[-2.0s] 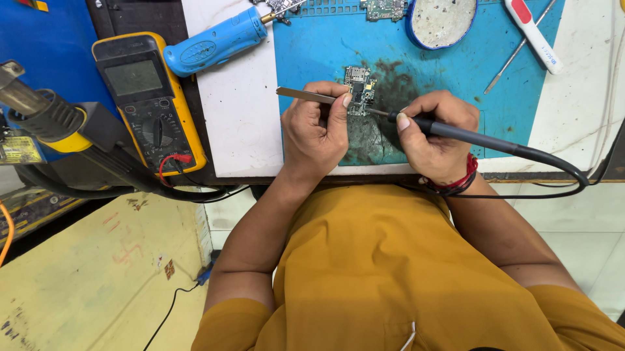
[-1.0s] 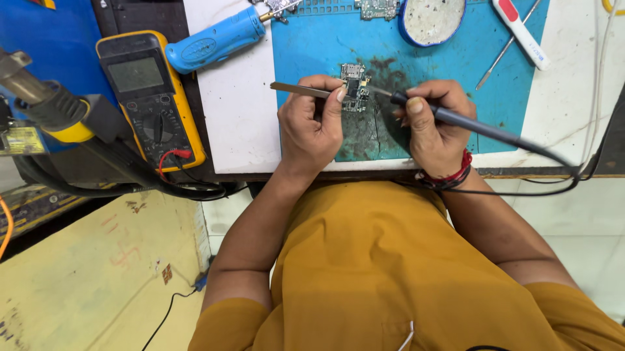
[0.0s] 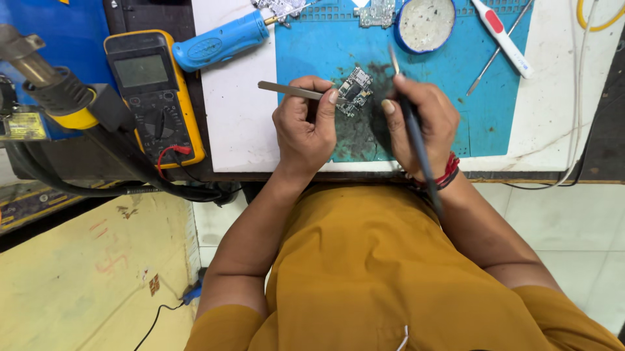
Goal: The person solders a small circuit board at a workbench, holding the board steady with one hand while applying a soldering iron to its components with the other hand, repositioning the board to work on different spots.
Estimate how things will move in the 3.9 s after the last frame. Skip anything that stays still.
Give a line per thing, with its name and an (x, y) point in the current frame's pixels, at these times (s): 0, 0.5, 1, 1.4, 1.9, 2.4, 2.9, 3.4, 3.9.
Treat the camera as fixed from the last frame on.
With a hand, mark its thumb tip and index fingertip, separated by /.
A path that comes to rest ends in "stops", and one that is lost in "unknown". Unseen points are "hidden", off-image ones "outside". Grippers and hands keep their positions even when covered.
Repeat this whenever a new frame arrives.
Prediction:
dark gray corded soldering iron: (414, 132) (418, 149) (416, 162) (416, 163) (417, 162) (418, 160) (417, 163) stops
flat metal tweezers: (298, 92) (300, 98) (309, 102) stops
left hand: (333, 90)/(327, 86) (336, 97)/(330, 95) (340, 101)/(335, 99) stops
right hand: (388, 102)/(401, 81) (373, 129)/(385, 114) (376, 136)/(385, 132) stops

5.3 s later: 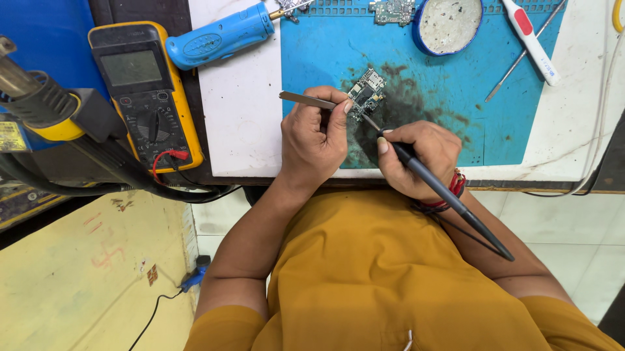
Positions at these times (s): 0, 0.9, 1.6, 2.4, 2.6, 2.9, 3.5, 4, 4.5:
right hand: (382, 140)/(394, 137) (381, 141)/(393, 138) (381, 142)/(392, 137) (389, 132)/(402, 123) (385, 138)/(397, 128) (384, 137)/(393, 134) stops

